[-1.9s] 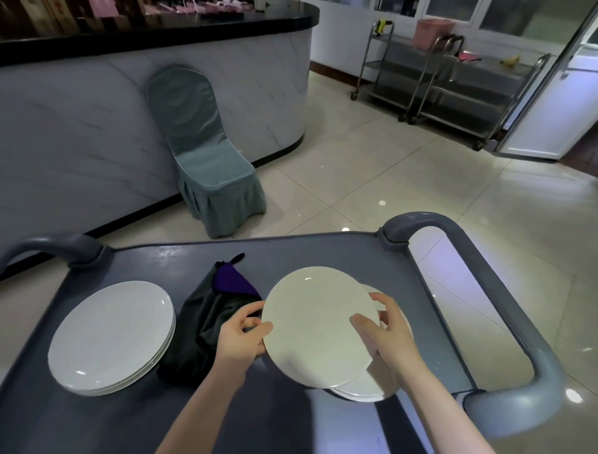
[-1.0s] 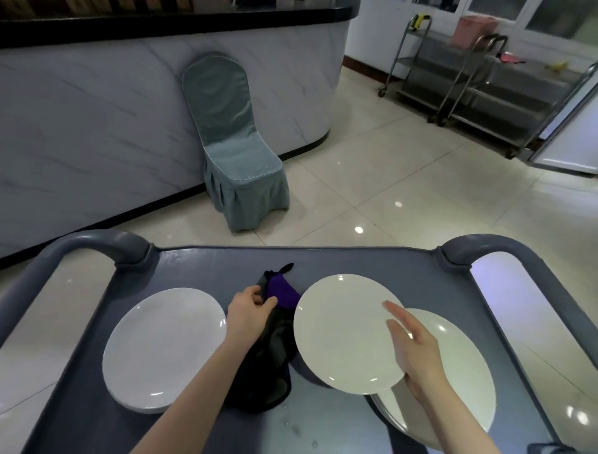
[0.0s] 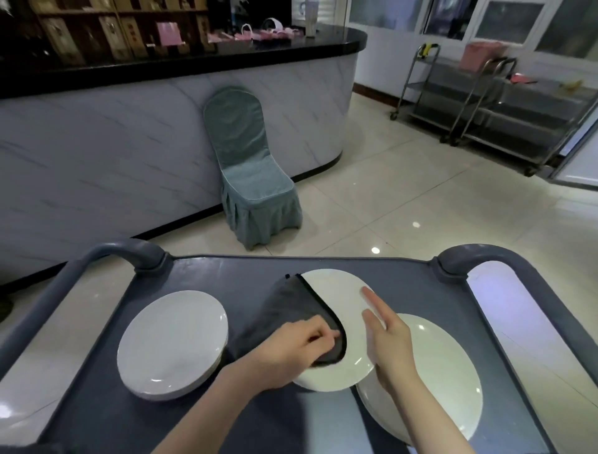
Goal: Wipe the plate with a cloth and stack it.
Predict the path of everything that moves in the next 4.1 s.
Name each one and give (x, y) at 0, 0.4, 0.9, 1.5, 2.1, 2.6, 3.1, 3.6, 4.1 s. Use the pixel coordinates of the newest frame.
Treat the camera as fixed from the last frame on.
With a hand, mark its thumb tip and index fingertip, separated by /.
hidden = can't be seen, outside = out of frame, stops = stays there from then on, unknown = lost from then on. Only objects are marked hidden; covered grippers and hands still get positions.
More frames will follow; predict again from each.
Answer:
white round plate: (332, 330) (336, 329) (331, 343) (322, 347) (321, 351) (331, 333) (340, 362) (340, 331) (338, 319)
purple and dark gray cloth: (285, 323) (288, 340) (286, 328) (288, 334) (291, 349) (307, 376) (286, 359) (265, 362) (275, 362)
left hand: (330, 340)/(332, 350) (330, 392)/(348, 370) (327, 338)/(334, 305) (316, 325)/(320, 288) (337, 349)/(346, 310) (344, 403)/(358, 367) (327, 290)/(324, 282) (282, 292)/(286, 290) (278, 292)/(284, 303)
right hand: (366, 313)/(361, 290) (376, 314)/(373, 290) (373, 311)/(371, 287) (364, 305)/(360, 287) (362, 312)/(355, 293) (384, 310)/(391, 335) (366, 298)/(349, 290) (374, 280)/(358, 271) (379, 274)/(367, 262)

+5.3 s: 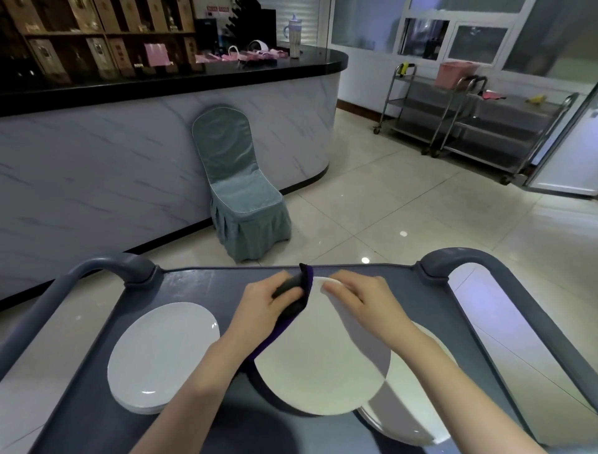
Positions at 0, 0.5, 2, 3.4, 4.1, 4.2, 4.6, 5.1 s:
white round plate: (322, 346) (327, 357) (321, 336) (324, 360) (317, 332) (320, 352) (311, 310) (318, 339)
purple and dark gray cloth: (280, 318) (260, 367) (257, 354) (264, 359) (253, 349) (267, 338) (270, 368) (252, 349)
left hand: (297, 288)/(289, 299) (284, 303)/(286, 315) (278, 283)/(275, 297) (304, 298)/(294, 309) (277, 280)/(278, 292) (298, 290)/(297, 299) (257, 296)/(268, 303) (279, 284)/(275, 299)
right hand: (325, 282)/(327, 295) (344, 295)/(342, 310) (334, 281)/(336, 287) (321, 291)/(339, 316) (324, 272)/(327, 283) (307, 285)/(330, 299) (350, 269)/(364, 298) (315, 277)/(326, 292)

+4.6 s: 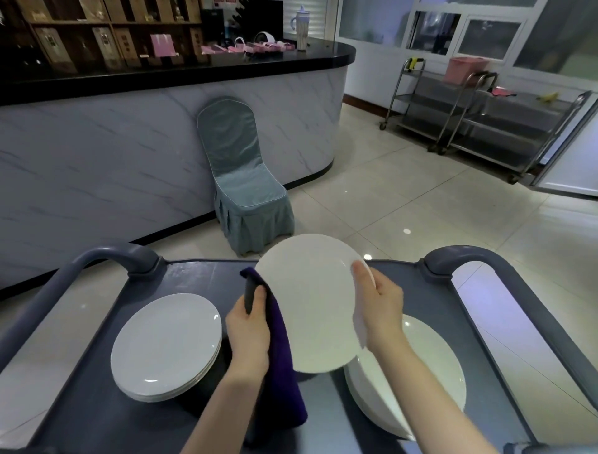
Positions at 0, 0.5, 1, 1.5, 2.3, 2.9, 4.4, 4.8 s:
white round plate: (313, 303) (320, 332) (310, 296) (298, 293) (328, 312) (327, 304) (350, 303) (346, 292)
purple and dark gray cloth: (271, 360) (254, 341) (276, 355) (251, 358) (268, 323) (266, 326) (262, 324) (277, 346)
left hand: (260, 289)/(270, 296) (282, 277)/(277, 292) (262, 294)/(273, 301) (246, 282)/(254, 293) (318, 276)/(301, 234) (329, 282)/(318, 256) (303, 297)/(284, 262) (324, 329)/(325, 286)
right hand: (354, 264)/(367, 293) (318, 270)/(329, 286) (361, 269)/(363, 298) (320, 349)/(316, 300) (336, 270)/(319, 299) (346, 271)/(327, 299) (405, 262)/(378, 270) (397, 264)/(378, 270)

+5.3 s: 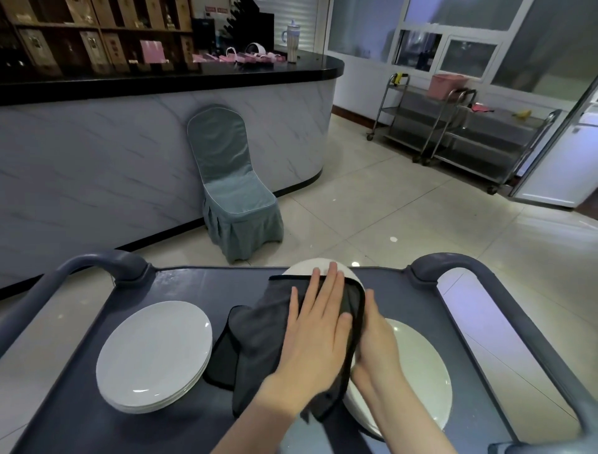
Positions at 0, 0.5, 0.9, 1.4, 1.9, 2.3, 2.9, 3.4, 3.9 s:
white round plate: (322, 318) (327, 317) (332, 312) (338, 322) (338, 326) (332, 340) (337, 326) (301, 311) (215, 323)
purple and dark gray cloth: (280, 342) (279, 351) (280, 358) (279, 359) (275, 361) (274, 354) (276, 354) (262, 370) (262, 370)
left hand: (340, 311)/(339, 269) (345, 333)/(349, 289) (353, 353)/(356, 303) (314, 301)/(307, 263) (311, 312)/(307, 275) (331, 315)/(331, 275) (324, 305)/(314, 271) (253, 301)/(261, 298) (181, 327)/(174, 306)
right hand: (363, 290)/(337, 293) (367, 290)/(341, 296) (372, 286)/(347, 296) (382, 282)/(355, 292) (378, 286)/(353, 294) (363, 300)/(339, 309) (359, 291)/(337, 304) (307, 290)/(307, 316) (221, 333)/(214, 309)

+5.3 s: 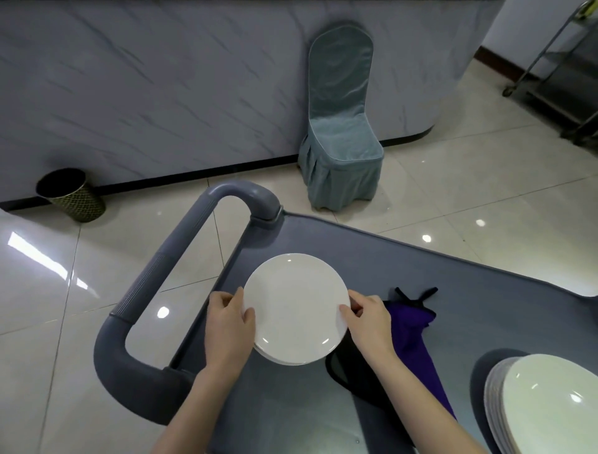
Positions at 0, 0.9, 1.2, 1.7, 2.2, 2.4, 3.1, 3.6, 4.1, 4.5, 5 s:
purple and dark gray cloth: (397, 351) (397, 351) (397, 351) (397, 351) (397, 351) (384, 361) (497, 364) (498, 365) (491, 405) (463, 367) (491, 381)
white round plate: (553, 410) (541, 426) (533, 421) (520, 395) (464, 375) (461, 370) (455, 369) (465, 355) (486, 340) (472, 359) (471, 362)
left hand: (249, 306)/(245, 294) (527, 407)/(505, 379) (514, 410)/(517, 385) (490, 382)/(501, 359) (375, 317)/(382, 308) (370, 309)/(372, 302) (523, 311)/(514, 305) (511, 405)/(532, 354) (533, 391)/(510, 329) (531, 361)/(526, 303) (563, 415)/(569, 349)
right hand: (345, 307)/(339, 302) outside outside outside (560, 372)/(542, 360) (549, 358)/(533, 347) (542, 350)/(559, 386) (568, 356)/(548, 374) outside (592, 364)/(584, 397) (595, 366)/(561, 367)

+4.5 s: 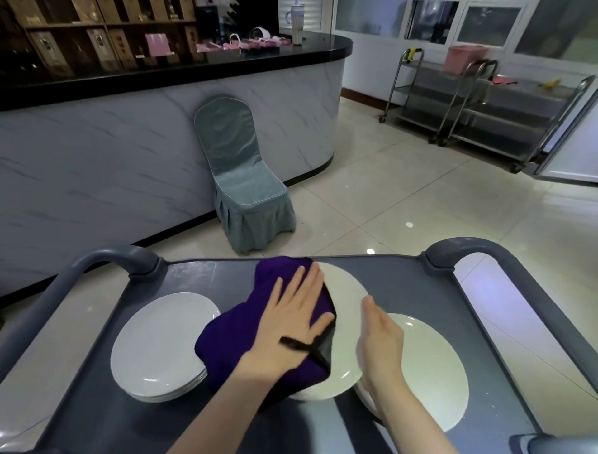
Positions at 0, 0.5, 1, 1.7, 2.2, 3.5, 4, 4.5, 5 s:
purple and dark gray cloth: (266, 332) (288, 336) (294, 326) (290, 339) (297, 353) (277, 350) (273, 355) (275, 366) (277, 362)
white round plate: (318, 330) (318, 333) (320, 333) (320, 342) (338, 362) (332, 320) (329, 353) (332, 357) (333, 351)
left hand: (326, 311)/(319, 270) (348, 343)/(346, 293) (359, 350)/(348, 306) (359, 344)/(351, 289) (338, 309)/(321, 306) (282, 277)/(284, 288) (308, 299)/(305, 302) (303, 297)/(298, 309) (296, 295)/(292, 308)
right hand: (365, 298)/(360, 324) (365, 299)/(347, 308) (364, 298)/(345, 305) (359, 304)/(340, 308) (337, 298)/(332, 312) (362, 265)/(371, 293) (324, 286)/(325, 294) (332, 289)/(345, 311) (338, 285)/(355, 311)

